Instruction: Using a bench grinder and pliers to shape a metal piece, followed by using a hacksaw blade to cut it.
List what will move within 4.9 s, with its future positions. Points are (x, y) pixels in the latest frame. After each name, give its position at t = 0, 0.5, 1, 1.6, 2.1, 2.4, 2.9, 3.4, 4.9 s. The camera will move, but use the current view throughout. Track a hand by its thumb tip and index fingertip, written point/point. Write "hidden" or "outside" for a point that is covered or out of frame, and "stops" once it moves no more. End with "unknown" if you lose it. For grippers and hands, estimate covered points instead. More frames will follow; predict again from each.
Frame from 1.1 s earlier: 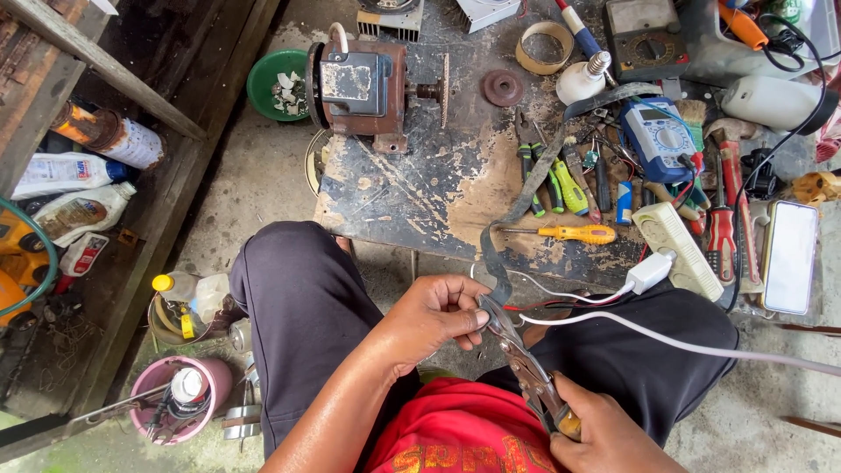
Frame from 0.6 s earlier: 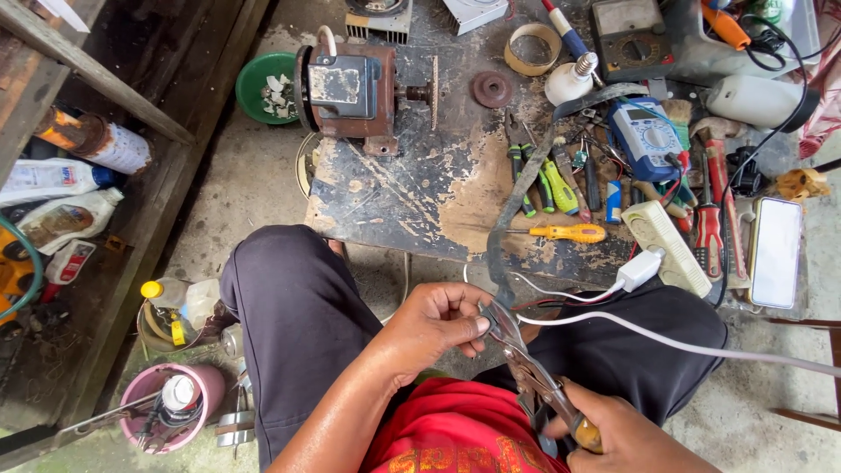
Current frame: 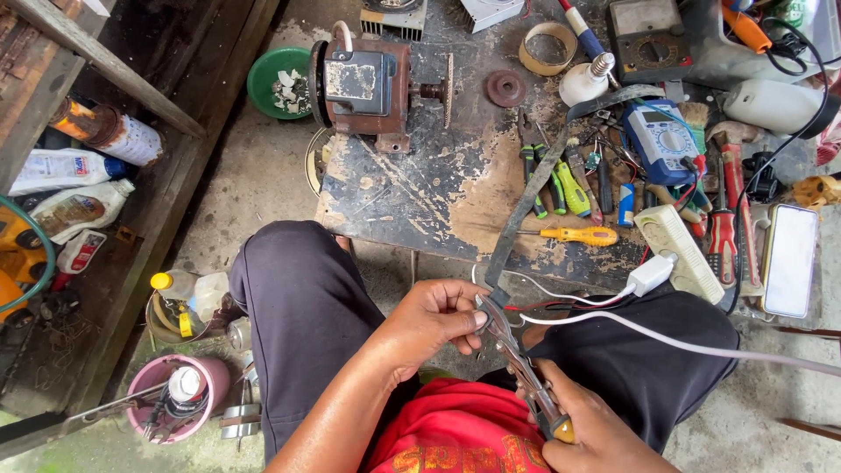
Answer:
yellow-handled tin snips: (528, 374) (527, 374) (527, 369) (537, 376) (528, 379) (526, 378) (526, 375) (509, 232) (509, 133)
long grey rubber strip: (535, 184) (536, 182) (535, 179) (537, 179) (534, 186) (533, 183) (535, 182) (535, 165) (535, 165)
rusty bench grinder motor: (371, 88) (371, 88) (371, 88) (371, 88) (371, 88) (371, 88) (371, 88) (371, 88) (376, 50)
left hand: (481, 320)/(492, 300) (479, 322)/(492, 303) (483, 326)/(497, 303) (484, 329)/(500, 308) (472, 327)/(486, 303) (470, 324)/(484, 302) (469, 322)/(486, 299) (402, 254)/(401, 248) (384, 124)/(388, 84)
right hand: (559, 446)/(522, 366) (552, 440)/(522, 377) (552, 431)/(540, 363) (584, 440)/(542, 370) (562, 441)/(528, 373) (558, 441)/(526, 371) (559, 437)/(526, 364) (503, 262)/(522, 207) (480, 80)/(477, 79)

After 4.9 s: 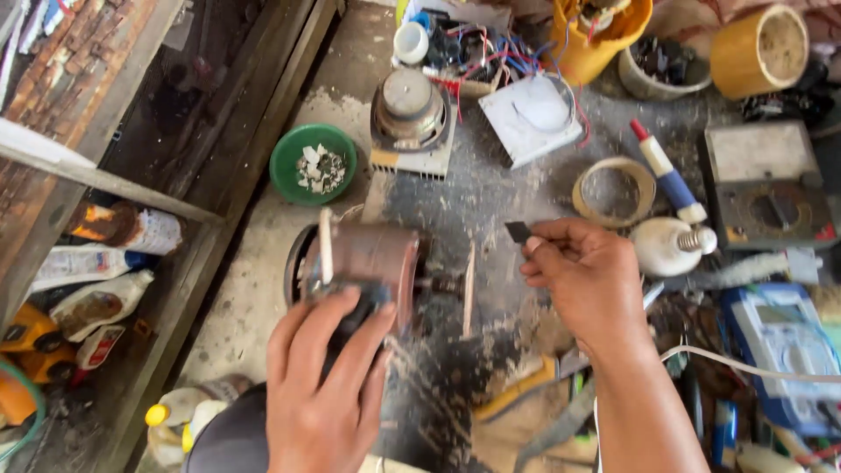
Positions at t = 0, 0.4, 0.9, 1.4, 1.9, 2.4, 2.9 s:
small black rubber piece: (518, 233) (428, 235) (398, 246) hidden hidden hidden hidden
rusty bench grinder motor: (368, 279) (328, 330) (348, 345) (364, 318) (365, 281) (370, 283) (392, 294)
left hand: (382, 360)/(387, 316) (304, 391)/(286, 369) (325, 366)/(313, 351) (345, 367)/(336, 355) (390, 358)/(374, 330) (385, 367)/(375, 288) (398, 346)/(390, 268)
right hand: (534, 246)/(529, 238) (449, 240)/(446, 245) (417, 244)/(414, 253) (440, 222)/(430, 220) (484, 225)/(477, 211) (572, 329)/(561, 294) outside

